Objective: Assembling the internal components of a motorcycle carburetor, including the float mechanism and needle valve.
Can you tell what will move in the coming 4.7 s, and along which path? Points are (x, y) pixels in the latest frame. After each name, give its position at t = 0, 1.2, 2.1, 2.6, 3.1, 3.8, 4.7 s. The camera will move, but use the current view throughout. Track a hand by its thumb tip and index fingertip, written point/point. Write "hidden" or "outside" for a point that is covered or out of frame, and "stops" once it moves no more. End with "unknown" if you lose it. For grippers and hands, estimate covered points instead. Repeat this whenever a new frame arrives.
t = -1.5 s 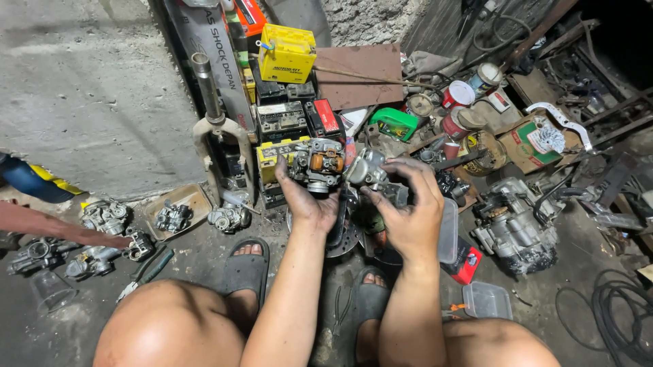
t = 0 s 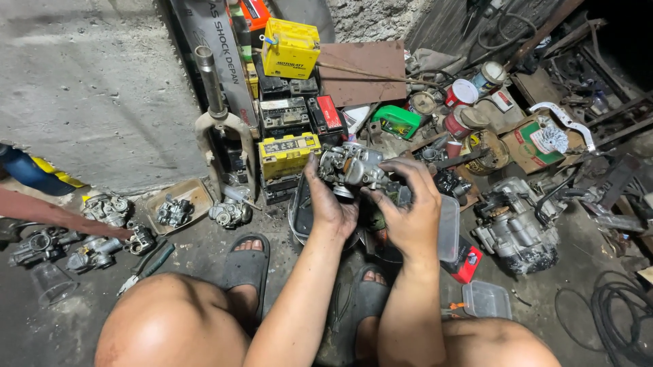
metal carburetor body: (341, 169) (346, 174) (350, 177) (362, 171) (373, 170) (341, 159) (341, 158)
silver float bowl cover: (365, 168) (364, 172) (367, 173) (371, 172) (380, 175) (344, 162) (344, 162)
green rag: (375, 217) (375, 217) (375, 217) (375, 217) (375, 217) (375, 217) (384, 202)
left hand: (307, 148)/(334, 149) (311, 154)/(347, 153) (314, 156)/(355, 154) (322, 156)/(348, 155) (367, 201)/(348, 142) (332, 166)/(325, 143) (334, 168)/(325, 150)
right hand: (366, 188)/(383, 165) (364, 191)/(376, 167) (372, 188)/(374, 170) (366, 193)/(385, 160) (371, 201)/(395, 157) (393, 185)/(402, 176) (395, 201)/(397, 190)

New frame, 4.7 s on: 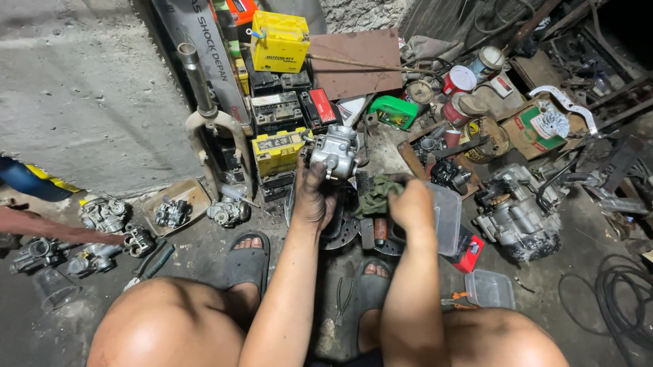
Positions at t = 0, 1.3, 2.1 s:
metal carburetor body: (332, 152) (359, 176) (363, 159)
silver float bowl cover: (335, 156) hidden (383, 164)
green rag: (377, 195) (399, 172) (449, 171)
left hand: (325, 162)/(315, 144) (398, 186)/(369, 152) (394, 177)/(358, 150)
right hand: (392, 193)/(393, 182) (378, 203)/(391, 151) (433, 179)/(451, 159)

